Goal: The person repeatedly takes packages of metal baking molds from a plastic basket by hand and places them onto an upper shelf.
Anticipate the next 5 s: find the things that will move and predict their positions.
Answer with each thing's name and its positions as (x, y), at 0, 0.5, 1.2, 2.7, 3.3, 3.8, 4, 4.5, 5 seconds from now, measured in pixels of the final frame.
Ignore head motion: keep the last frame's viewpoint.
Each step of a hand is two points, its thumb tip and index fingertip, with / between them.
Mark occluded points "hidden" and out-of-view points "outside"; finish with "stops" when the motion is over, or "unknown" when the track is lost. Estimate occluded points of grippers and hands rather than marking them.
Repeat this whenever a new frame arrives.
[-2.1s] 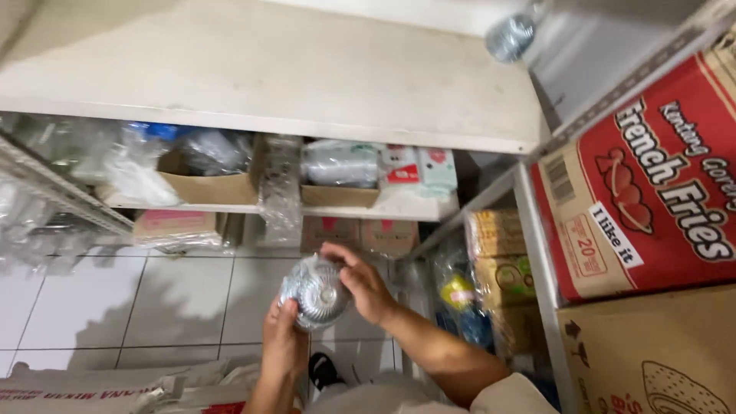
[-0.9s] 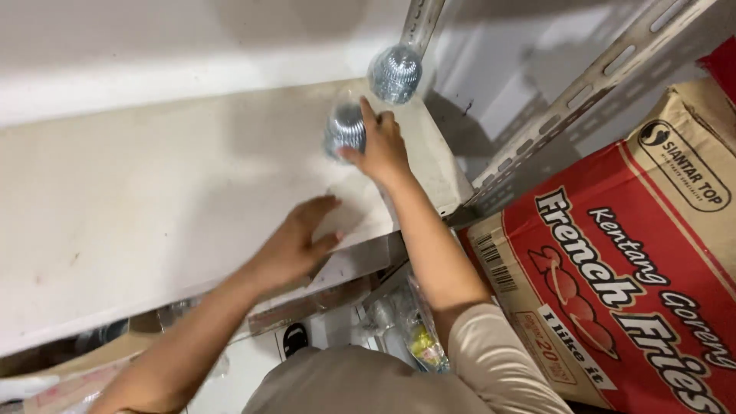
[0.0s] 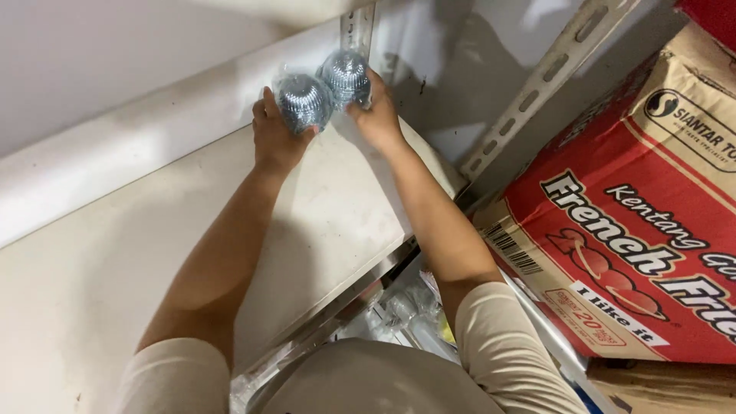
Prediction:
wrapped stack of metal baking molds: (304, 102) (314, 56) (314, 56) hidden hidden hidden hidden hidden hidden
left hand: (314, 131)/(263, 90) (280, 231)/(259, 196) outside outside outside outside outside outside outside
right hand: (350, 104)/(363, 69) (293, 216)/(276, 190) outside outside outside outside outside outside outside

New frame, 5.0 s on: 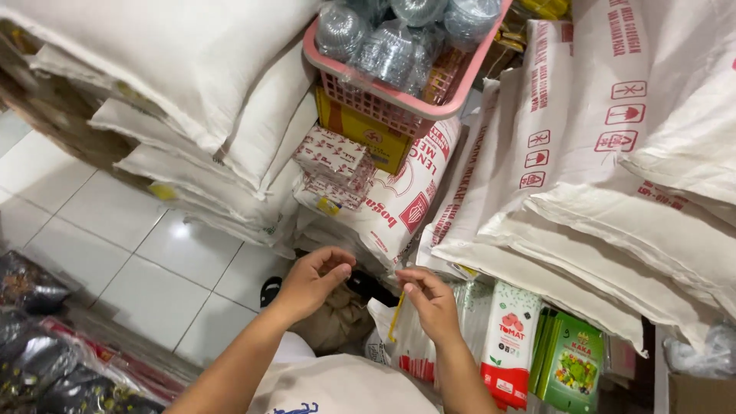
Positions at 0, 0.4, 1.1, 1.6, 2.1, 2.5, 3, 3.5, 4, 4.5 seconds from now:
wrapped stack of metal baking molds: (386, 53) (386, 53) (343, 67) (316, 231) (343, 271) (315, 290) (331, 280) (364, 310) (368, 315) (371, 302)
left hand: (347, 270)/(352, 264) (319, 130)/(325, 118) (318, 89)/(323, 74) (314, 208)/(344, 195) (336, 243)/(360, 255) (312, 265)/(336, 280) (342, 273)/(349, 285) (376, 278)/(390, 294) (379, 286)/(390, 310) (380, 280)/(393, 304)
right hand: (406, 288)/(400, 276) (400, 140)/(408, 120) (351, 99)/(382, 74) (366, 239)/(348, 222) (382, 311)/(377, 286) (387, 302)/(378, 302) (331, 291)/(363, 278) (387, 348)/(400, 328) (400, 351)/(406, 329) (352, 328)/(386, 326)

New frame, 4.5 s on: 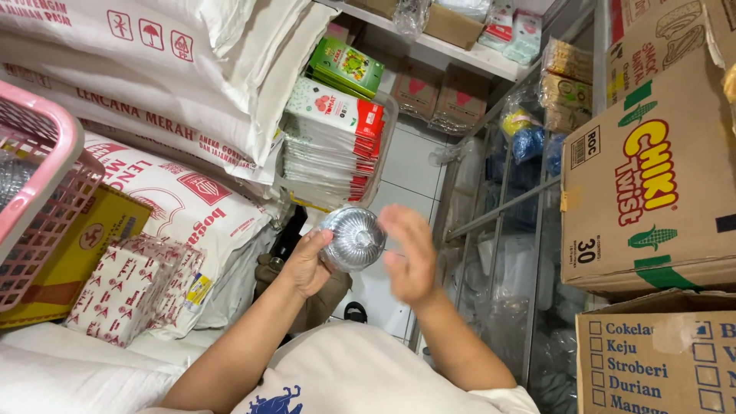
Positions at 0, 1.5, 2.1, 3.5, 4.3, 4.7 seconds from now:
wrapped stack of metal baking molds: (351, 238) (397, 259) (443, 167) outside outside outside
left hand: (330, 231)/(347, 217) (393, 235)/(397, 235) (434, 151)/(431, 145) outside outside outside
right hand: (386, 250)/(380, 221) (425, 222)/(410, 214) (468, 153)/(452, 152) outside outside outside

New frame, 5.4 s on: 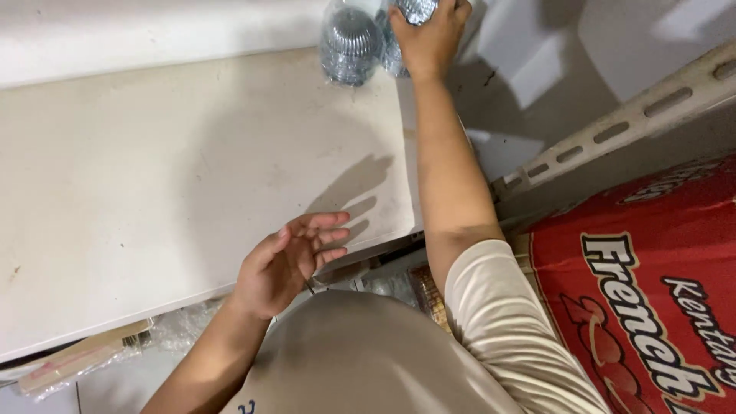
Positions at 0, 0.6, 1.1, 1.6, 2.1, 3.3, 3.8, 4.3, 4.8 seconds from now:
wrapped stack of metal baking molds: (414, 12) (389, 3) (389, 3) (389, 3) hidden hidden hidden hidden hidden
left hand: (285, 232)/(335, 220) (234, 245)/(269, 228) (196, 328)/(210, 295) outside outside outside outside outside outside
right hand: (392, 12)/outside (349, 132)/(357, 86) (285, 303)/(264, 276) outside/(200, 413) outside outside outside outside outside

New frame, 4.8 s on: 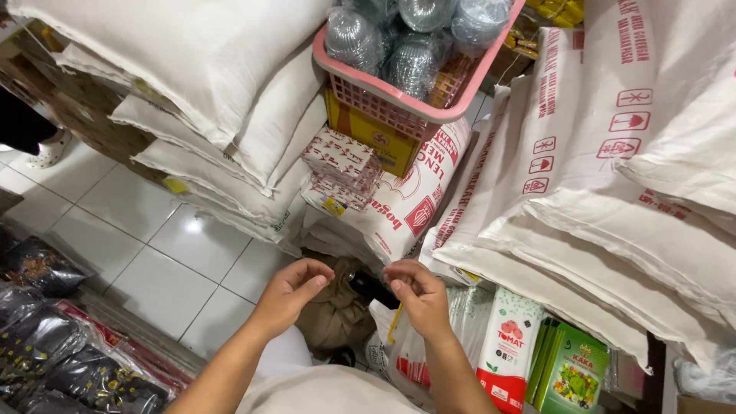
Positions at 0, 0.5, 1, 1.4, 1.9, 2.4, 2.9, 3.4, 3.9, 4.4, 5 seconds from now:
wrapped stack of metal baking molds: (354, 40) (354, 40) (352, 41) (350, 47) (360, 234) (394, 310) (396, 311) (361, 313) (320, 337) (317, 346) (370, 334)
left hand: (322, 280)/(329, 276) (317, 138)/(324, 130) (344, 69)/(326, 26) (324, 85)/(321, 38) (349, 218)/(375, 224) (388, 302)/(406, 308) (379, 309)/(400, 305) (359, 302)/(386, 305) (337, 336)/(344, 341) (327, 320)/(335, 340) (365, 316)/(387, 343)
right hand: (395, 283)/(389, 271) (383, 136)/(383, 124) (371, 35)/(389, 44) (378, 52)/(386, 41) (397, 227)/(390, 219) (364, 316)/(386, 301) (357, 334)/(382, 317) (406, 340)/(401, 314) (347, 374)/(367, 368) (329, 388)/(361, 389) (348, 335)/(381, 345)

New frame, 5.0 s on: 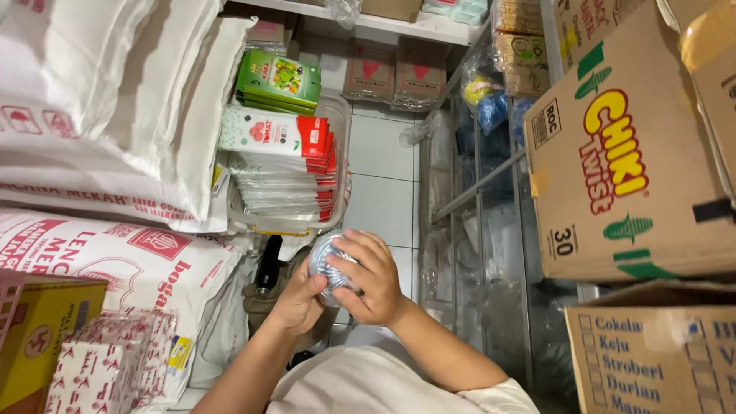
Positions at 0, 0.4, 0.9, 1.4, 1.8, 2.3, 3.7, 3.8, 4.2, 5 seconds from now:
wrapped stack of metal baking molds: (333, 267) (368, 162) (398, 97) (417, 21) outside outside outside outside outside outside
left hand: (319, 278)/(338, 243) (341, 197)/(349, 171) (368, 153)/(357, 140) (386, 79)/(382, 83) outside/(372, 8) outside outside outside outside outside
right hand: (341, 289)/(338, 254) (403, 180)/(378, 157) (404, 93)/(372, 97) (396, 36)/(375, 36) outside outside outside outside outside outside

